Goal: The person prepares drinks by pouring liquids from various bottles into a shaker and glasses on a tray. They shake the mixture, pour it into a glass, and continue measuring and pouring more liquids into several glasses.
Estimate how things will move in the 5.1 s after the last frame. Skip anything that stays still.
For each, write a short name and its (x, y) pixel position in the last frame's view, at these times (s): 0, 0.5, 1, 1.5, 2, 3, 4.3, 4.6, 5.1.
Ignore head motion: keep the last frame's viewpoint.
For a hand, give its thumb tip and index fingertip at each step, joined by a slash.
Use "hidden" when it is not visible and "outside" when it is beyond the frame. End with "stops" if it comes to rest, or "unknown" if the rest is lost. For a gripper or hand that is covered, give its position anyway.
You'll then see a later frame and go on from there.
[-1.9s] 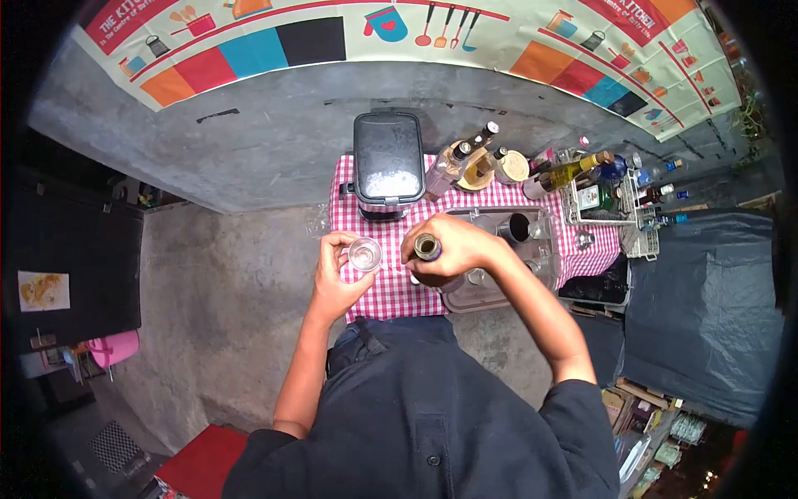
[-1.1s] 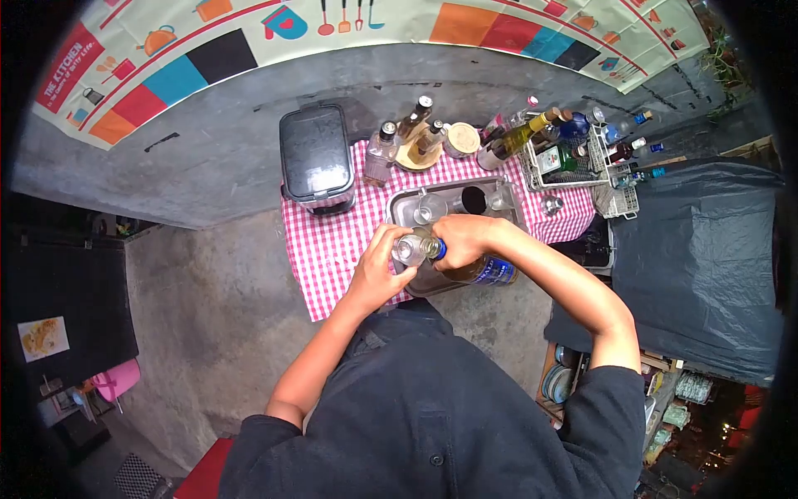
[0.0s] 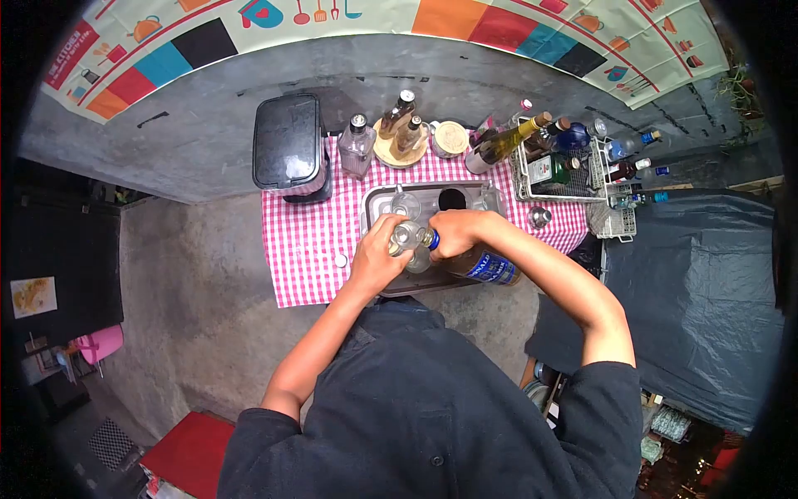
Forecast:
vodka bottle with blue label: (476, 261) (475, 262) (476, 268) (476, 272) (476, 269) (472, 268) (412, 298) (360, 292) (313, 243)
clear shot glass: (407, 236) (400, 238) (400, 244) (399, 246) (399, 244) (393, 243) (334, 265) (290, 273) (239, 275)
left hand: (409, 248)/(405, 219) (405, 251)/(400, 221) (406, 255)/(400, 228) (404, 256)/(398, 230) (404, 255)/(399, 228) (398, 253)/(393, 227) (341, 280)/(332, 248) (299, 290)/(288, 254) (252, 284)/(234, 260)
right hand: (436, 263)/(441, 244) (429, 261)/(438, 246) (431, 269)/(436, 252) (428, 274)/(437, 256) (426, 273)/(437, 254) (425, 268)/(432, 251) (362, 294)/(377, 275) (324, 298)/(331, 284) (294, 243)/(291, 230)

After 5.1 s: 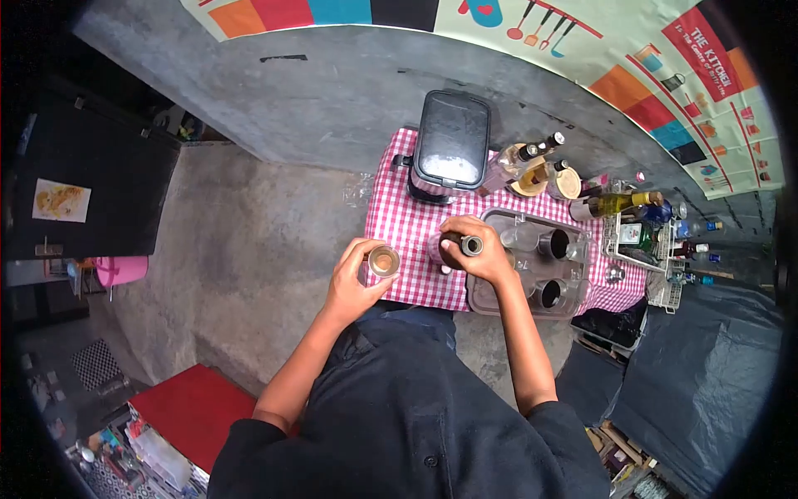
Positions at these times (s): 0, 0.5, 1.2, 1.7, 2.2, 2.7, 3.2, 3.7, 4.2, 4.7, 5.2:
vodka bottle with blue label: (454, 248) (445, 235) (445, 233) (445, 233) (445, 233) (445, 233) (445, 233) (445, 233) (450, 234) (444, 238) (442, 239)
clear shot glass: (383, 262) (380, 260) (429, 271) (493, 278) (490, 270) (497, 264) (483, 276) (439, 276) (404, 261) (413, 218) (417, 213)
left hand: (395, 276)/(383, 245) (392, 273)/(380, 243) (438, 285)/(433, 251) (497, 293)/(491, 266) (500, 280)/(488, 259) (505, 279)/(492, 258) (491, 289)/(485, 262) (451, 287)/(439, 263) (416, 275)/(407, 247) (422, 225)/(411, 206) (427, 220)/(414, 202)
right hand: (447, 245)/(445, 231) (436, 229)/(439, 215) (507, 276)/(529, 233) (529, 306)/(546, 267) (527, 307)/(534, 268) (523, 305)/(531, 268) (531, 296)/(543, 260) (495, 279)/(505, 246) (445, 262)/(464, 209) (435, 259)/(459, 215) (434, 255)/(456, 217)

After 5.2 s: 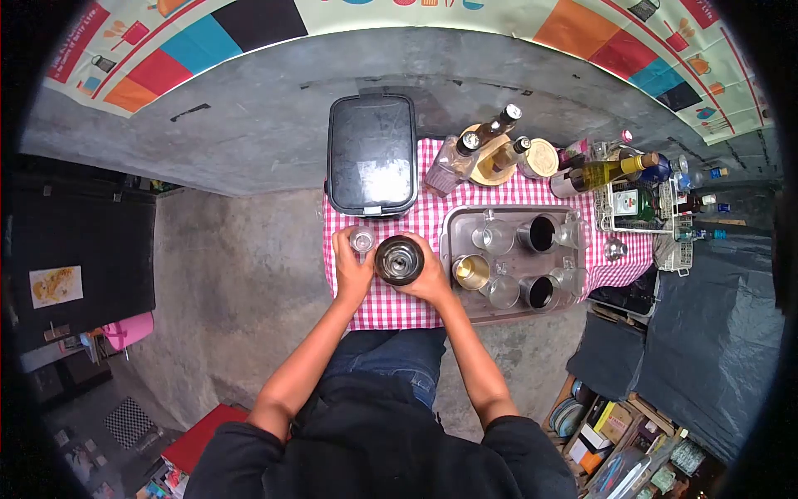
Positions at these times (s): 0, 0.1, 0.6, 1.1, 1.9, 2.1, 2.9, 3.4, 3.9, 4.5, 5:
vodka bottle with blue label: (399, 261) (399, 258) (426, 274) (505, 262) (570, 298) (570, 302) (555, 321) (544, 331) (544, 333) (569, 330) (587, 327)
clear shot glass: (362, 241) (361, 241) (363, 260) (434, 273) (523, 277) (515, 282) (467, 304) (446, 315) (450, 311) (490, 312) (520, 307)
left hand: (375, 246)/(355, 230) (374, 246)/(355, 229) (385, 267)/(354, 239) (474, 280)/(416, 237) (526, 295)/(524, 247) (518, 299)/(518, 253) (477, 325)/(471, 278) (456, 337)/(460, 291) (457, 334)/(465, 288) (494, 333)/(504, 291) (522, 329)/(536, 286)
right hand: (390, 282)/(407, 234) (388, 283)/(405, 234) (405, 321)/(427, 254) (499, 326)/(505, 232) (590, 345)/(556, 260) (589, 351)/(554, 270) (565, 368)/(538, 298) (552, 377)/(530, 311) (551, 378)/(528, 313) (574, 370)/(558, 314) (597, 366)/(577, 309)

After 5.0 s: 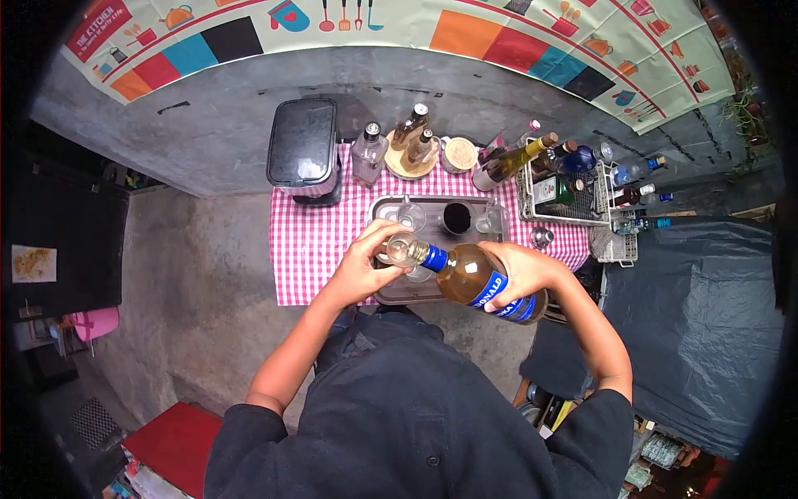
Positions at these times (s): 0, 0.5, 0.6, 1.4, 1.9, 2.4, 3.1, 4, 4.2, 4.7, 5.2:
vodka bottle with blue label: (481, 279) (496, 275) (497, 274) (485, 278) (456, 288) (390, 291) (306, 228) (309, 227) stops
clear shot glass: (401, 249) (421, 251) (422, 250) (405, 252) (374, 257) (318, 251) (243, 244) (238, 242) (240, 242) (283, 256) (366, 262)
left hand: (407, 271)/(413, 230) (424, 270)/(430, 232) (426, 269)/(431, 232) (415, 274)/(415, 236) (382, 275)/(386, 238) (332, 275)/(332, 232) (259, 258)/(249, 227) (253, 257)/(241, 227) (254, 257)/(242, 225) (296, 277)/(286, 233) (373, 279)/(362, 248)
right hand: (489, 312)/(466, 260) (508, 305)/(483, 257) (508, 302)/(485, 255) (493, 308)/(472, 259) (468, 321)/(444, 264) (398, 330)/(394, 264) (297, 256)/(319, 209) (299, 247)/(321, 208) (303, 253)/(324, 214) (393, 263)/(410, 226) (417, 286)/(421, 245)

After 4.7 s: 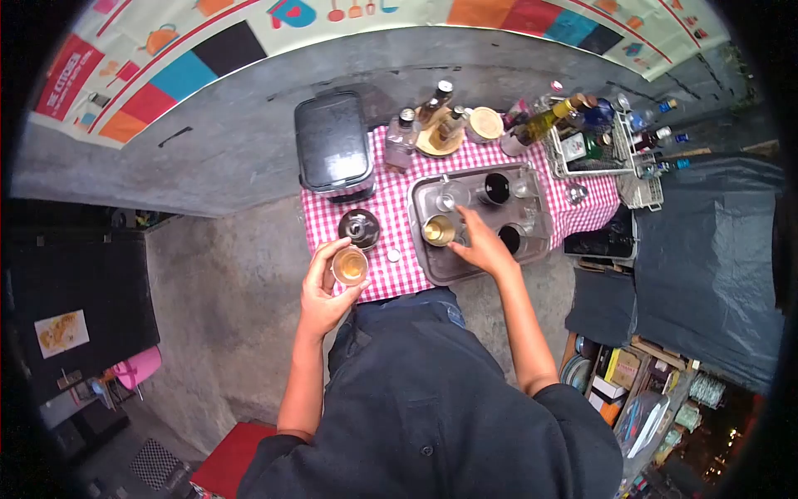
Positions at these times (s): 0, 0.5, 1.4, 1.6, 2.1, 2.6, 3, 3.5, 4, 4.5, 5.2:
clear shot glass: (350, 266) (428, 251) (439, 237) (439, 235) (431, 244) (376, 273) (370, 264) stops
small silver bottle cap: (393, 256) (393, 256) (393, 256) (393, 256) (393, 256) (393, 256) (393, 256) (393, 256) (397, 255) (341, 159) (337, 159)
left hand: (366, 283)/(347, 241) (437, 266)/(420, 237) (446, 250)/(430, 226) (446, 247)/(432, 223) (438, 256)/(423, 232) (384, 281)/(366, 267) (377, 271)/(361, 253) (371, 275)/(360, 254) (366, 274)/(349, 248) (335, 257)/(326, 243) (329, 266)/(320, 256)
right hand: (451, 246)/(459, 205) (472, 263)/(469, 222) (471, 262)/(459, 222) (472, 262)/(460, 222) (472, 262)/(461, 222) (471, 262)/(466, 218) (471, 251)/(483, 214) (394, 278)/(395, 242) (393, 264)/(399, 242) (340, 170)/(343, 148) (451, 122)/(461, 105)

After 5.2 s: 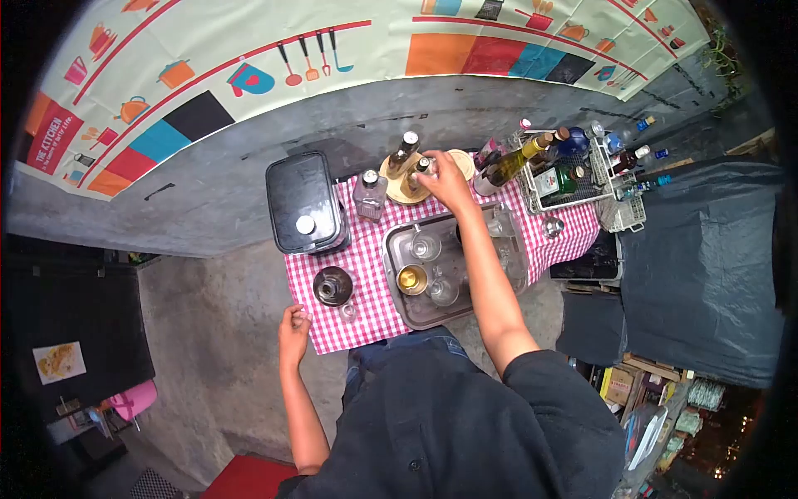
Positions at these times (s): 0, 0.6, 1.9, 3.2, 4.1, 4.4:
small glass bottle with black cap: (416, 178) (428, 180) (438, 298) (384, 323) (499, 321) (515, 324)
left hand: (309, 318)/(300, 308) (308, 360)/(295, 351) (445, 324)/(432, 286) (385, 352)/(380, 313) (490, 342)/(506, 310) (510, 348)/(526, 316)
right hand: (417, 175)/(427, 156) (435, 170)/(442, 164) (472, 287)/(472, 273) (412, 334)/(406, 310) (556, 336)/(564, 321) (570, 341)/(577, 325)

